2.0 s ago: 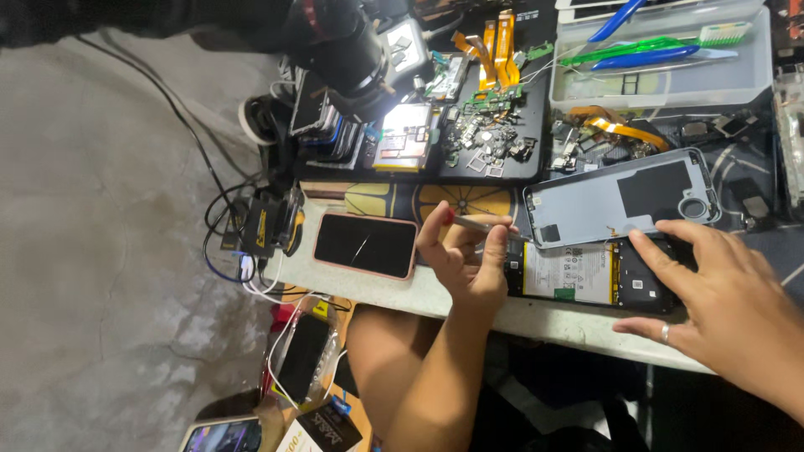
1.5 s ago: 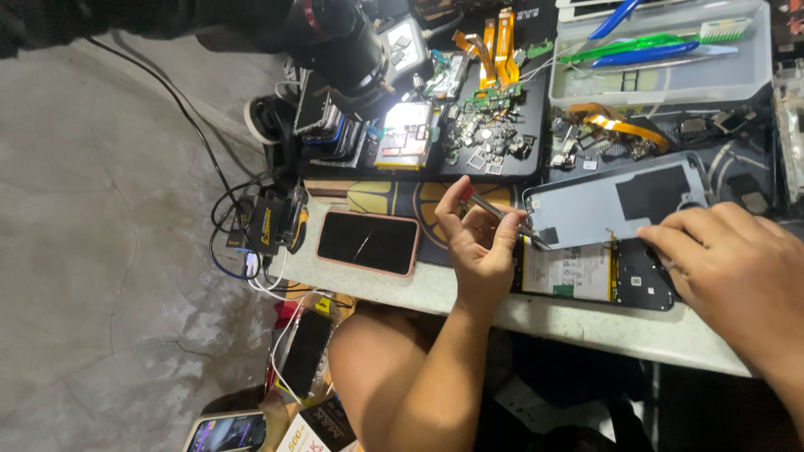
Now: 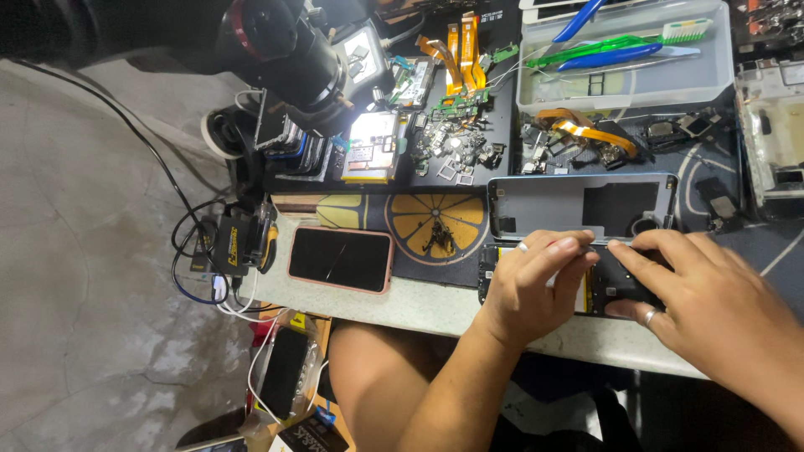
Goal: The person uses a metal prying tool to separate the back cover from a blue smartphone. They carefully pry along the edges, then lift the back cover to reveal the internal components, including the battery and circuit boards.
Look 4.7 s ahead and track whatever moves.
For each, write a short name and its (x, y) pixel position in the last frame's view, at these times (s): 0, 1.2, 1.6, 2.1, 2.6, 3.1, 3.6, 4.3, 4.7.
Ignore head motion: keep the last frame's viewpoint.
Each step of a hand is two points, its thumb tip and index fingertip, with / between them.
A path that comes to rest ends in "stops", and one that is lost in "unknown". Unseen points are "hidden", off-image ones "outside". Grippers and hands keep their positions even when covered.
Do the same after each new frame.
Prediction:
metal precision screwdriver with red cap: (575, 252) hidden hidden hidden hidden (603, 255) stops
left hand: (591, 255)/(570, 238) (603, 260)/(626, 226) (610, 260)/(621, 232) (626, 264)/(614, 233) (620, 267)/(614, 236) (606, 268)/(606, 246) (605, 254)/(602, 224) (616, 257)/(610, 233) (613, 255)/(585, 233)
right hand: (628, 313)/(620, 248) (617, 298)/(624, 260) (610, 278)/(616, 257) (609, 271)/(617, 262) (611, 278)/(617, 265) (606, 277)/(611, 260) (603, 272)/(610, 258) stops

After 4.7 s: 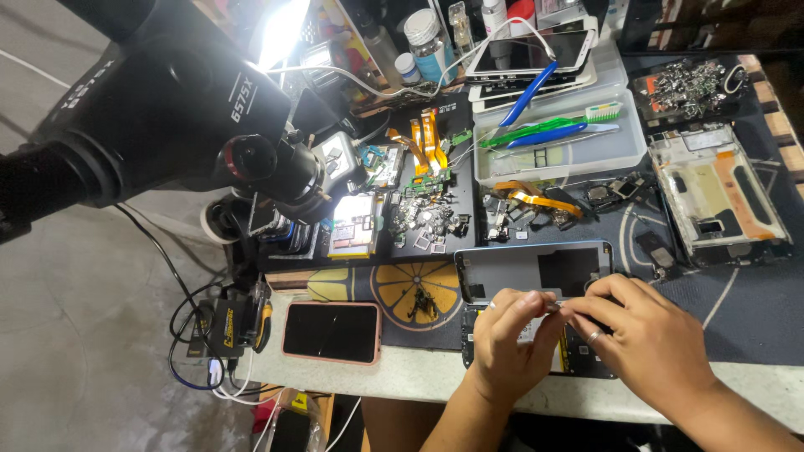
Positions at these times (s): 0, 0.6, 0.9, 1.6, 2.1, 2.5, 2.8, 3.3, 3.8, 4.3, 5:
metal precision screwdriver with red cap: (553, 305) (531, 303) (536, 301) (561, 311) hidden hidden hidden hidden hidden hidden (583, 300)
left hand: (566, 308)/(533, 294) (542, 308)/(502, 290) (543, 307)/(510, 282) (567, 319)/(541, 303) (574, 316)/(558, 302) (579, 314)/(587, 291) (588, 309)/(584, 290) (594, 317)/(587, 298) (598, 310)/(581, 283) (604, 312)/(589, 289) (586, 304)/(581, 284)
right hand: (568, 318)/(570, 306) (583, 303)/(587, 292) (588, 311)/(587, 298) (600, 331)/(606, 306) (599, 330)/(605, 308) (601, 328)/(607, 305) (596, 333)/(607, 309) (603, 334)/(613, 315) (604, 328)/(602, 309) (603, 331)/(600, 307) (599, 333)/(599, 306)

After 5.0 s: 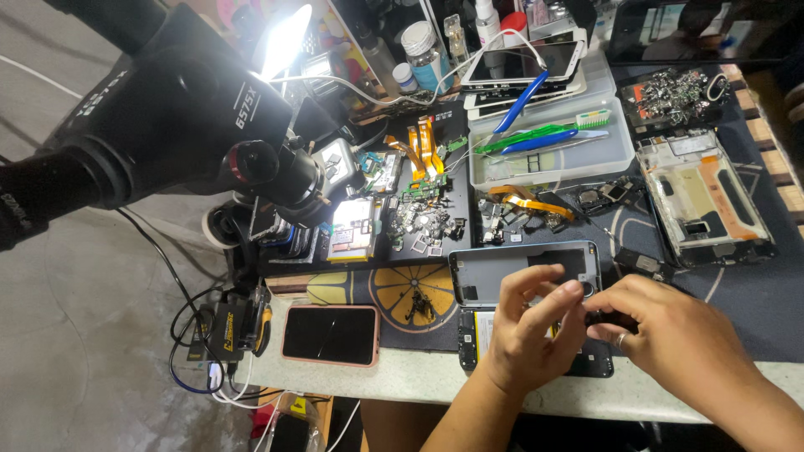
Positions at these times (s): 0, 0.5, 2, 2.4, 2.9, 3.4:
metal precision screwdriver with red cap: (575, 299) (574, 294) (558, 297) (552, 295) (538, 281) (537, 283)
left hand: (578, 303)/(572, 283) (572, 310)/(572, 286) (571, 296)/(546, 283) (568, 296)/(535, 286) (539, 288)/(496, 264) (545, 291)/(500, 262)
right hand: (594, 334)/(594, 307) (592, 331)/(592, 308) (581, 323)/(588, 305) (572, 313)/(586, 308) (587, 304)/(595, 294) (588, 305)/(589, 292)

